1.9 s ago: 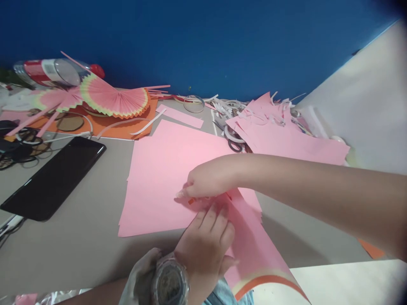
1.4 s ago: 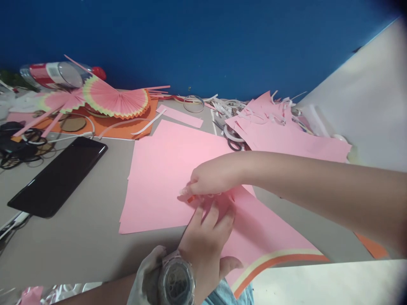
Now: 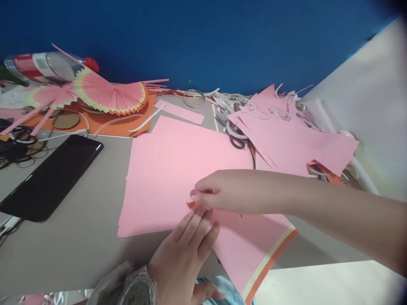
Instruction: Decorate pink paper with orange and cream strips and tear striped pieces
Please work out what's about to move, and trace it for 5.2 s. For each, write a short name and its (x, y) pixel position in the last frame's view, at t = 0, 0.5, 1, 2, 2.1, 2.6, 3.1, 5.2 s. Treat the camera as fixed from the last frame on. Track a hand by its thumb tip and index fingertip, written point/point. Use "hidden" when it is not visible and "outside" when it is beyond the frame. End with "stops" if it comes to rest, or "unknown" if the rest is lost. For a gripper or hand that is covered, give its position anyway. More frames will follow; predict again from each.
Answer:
thin orange paper strip: (193, 205) (230, 220) (223, 223) (225, 221) (232, 223) (208, 198) (214, 201) (203, 212)
left hand: (222, 286)/(219, 224) (225, 287)/(220, 224) (225, 287)/(221, 224) (223, 286)/(219, 224) (223, 286)/(219, 224) (201, 271)/(204, 234) (205, 262)/(200, 211) (197, 213)/(201, 220)
right hand: (200, 199)/(218, 208) (195, 203)/(203, 214) (187, 210)/(194, 220) (191, 206)/(197, 218) (194, 205)/(203, 217) (204, 200)/(219, 203) (211, 202)/(225, 207) (205, 195)/(228, 214)

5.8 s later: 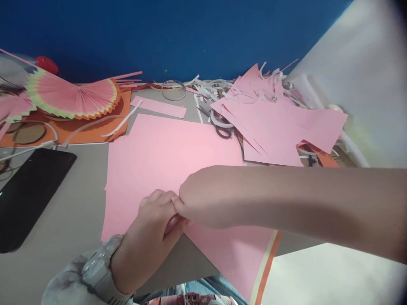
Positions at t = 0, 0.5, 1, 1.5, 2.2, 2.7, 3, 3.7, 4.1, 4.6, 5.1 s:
pink sheet with orange and cream striped edge: (229, 237) (233, 227) (235, 227) (234, 226) (233, 248) (236, 252) (232, 249) (230, 236) stops
thin orange paper strip: (190, 216) (192, 217) (201, 193) (203, 192) (192, 220) (196, 213) (194, 204) (203, 200) (212, 198) (204, 193) (200, 193)
left hand: (186, 214)/(182, 222) (190, 217)/(183, 227) (190, 219)/(182, 227) (190, 219)/(183, 227) (192, 217)/(185, 225) (192, 211)/(198, 216) (180, 197)/(193, 198) (195, 262)/(187, 209) (198, 250)/(187, 204) (197, 252)/(185, 206) (202, 260)/(184, 206)

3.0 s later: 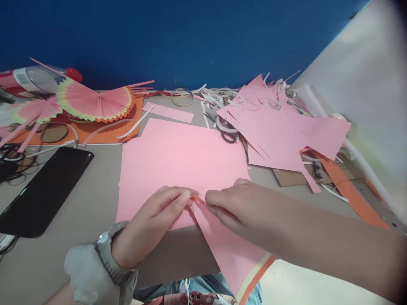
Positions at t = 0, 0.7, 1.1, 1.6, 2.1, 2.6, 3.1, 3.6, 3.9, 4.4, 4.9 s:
pink sheet with orange and cream striped edge: (237, 247) (234, 237) (234, 237) (234, 237) (234, 237) (227, 227) (219, 216) (222, 221) (226, 222) stops
thin orange paper strip: (201, 201) (210, 197) (218, 197) (210, 192) (206, 192) (211, 196) (209, 194) (207, 187) stops
left hand: (189, 194)/(200, 196) (200, 258)/(193, 207) (203, 247)/(194, 203) (203, 249)/(192, 205) (207, 256)/(191, 204) (206, 252)/(191, 205) (199, 250)/(187, 203) (198, 240)/(190, 199) (199, 240)/(189, 199) (200, 242)/(189, 199) (195, 246)/(188, 203)
right hand: (217, 202)/(228, 217) (200, 199)/(223, 205) (206, 193)/(226, 202) (194, 188)/(206, 203) (189, 186)/(200, 202) (198, 193)/(212, 206) (198, 191)/(215, 202) (202, 188)/(215, 194) (206, 188)/(216, 193) stops

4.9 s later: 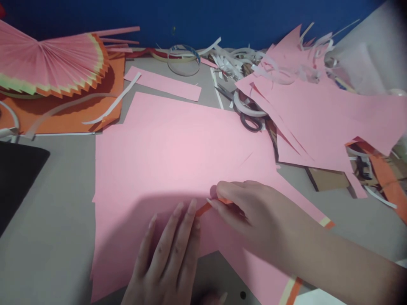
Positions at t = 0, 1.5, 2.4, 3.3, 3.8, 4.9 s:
thin orange paper strip: (221, 201) (219, 201) (208, 203) (208, 202) (207, 203) (205, 207)
left hand: (209, 280)/(198, 222) (216, 270)/(207, 219) (209, 272)/(198, 216) (211, 272)/(198, 216) (209, 270)/(200, 214) (203, 275)/(198, 228)
right hand: (225, 200)/(241, 214) (223, 199)/(243, 213) (223, 197)/(236, 211) (224, 198)/(236, 212) (225, 198)/(235, 213) (217, 194)/(229, 208)

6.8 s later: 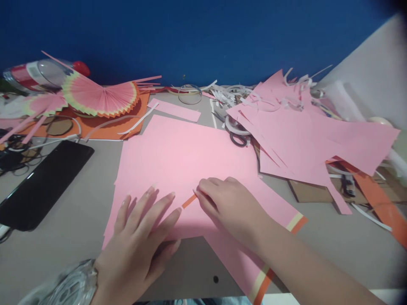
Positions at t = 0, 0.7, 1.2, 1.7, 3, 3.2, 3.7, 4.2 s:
pink sheet with orange and cream striped edge: (238, 244) (238, 244) (238, 244) (238, 244) (238, 244) (238, 244) (242, 241) (245, 232)
thin orange paper strip: (192, 199) (192, 198) (193, 198) (193, 198) (193, 199) (192, 200) (199, 198) (231, 211)
left hand: (180, 238)/(184, 210) (183, 241)/(187, 206) (186, 247)/(186, 210) (182, 244)/(185, 210) (180, 248)/(186, 212) (170, 246)/(179, 214) (207, 263)/(201, 208) (217, 276)/(213, 223)
right hand: (202, 190)/(209, 201) (202, 190)/(210, 202) (202, 189)/(211, 202) (201, 190)/(211, 202) (201, 190)/(208, 201) (202, 190)/(211, 202) (207, 194)/(219, 209) (216, 191)/(232, 210)

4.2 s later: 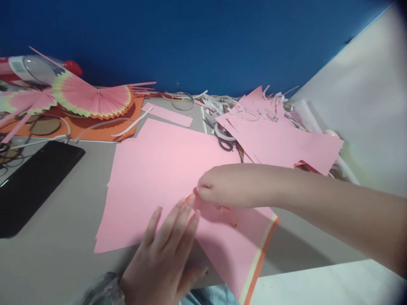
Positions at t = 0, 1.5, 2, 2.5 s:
thin orange paper strip: (219, 207) hidden hidden (197, 187)
left hand: (207, 266)/(204, 219) (195, 268)/(188, 211) (194, 265)/(188, 214) (195, 265)/(188, 211)

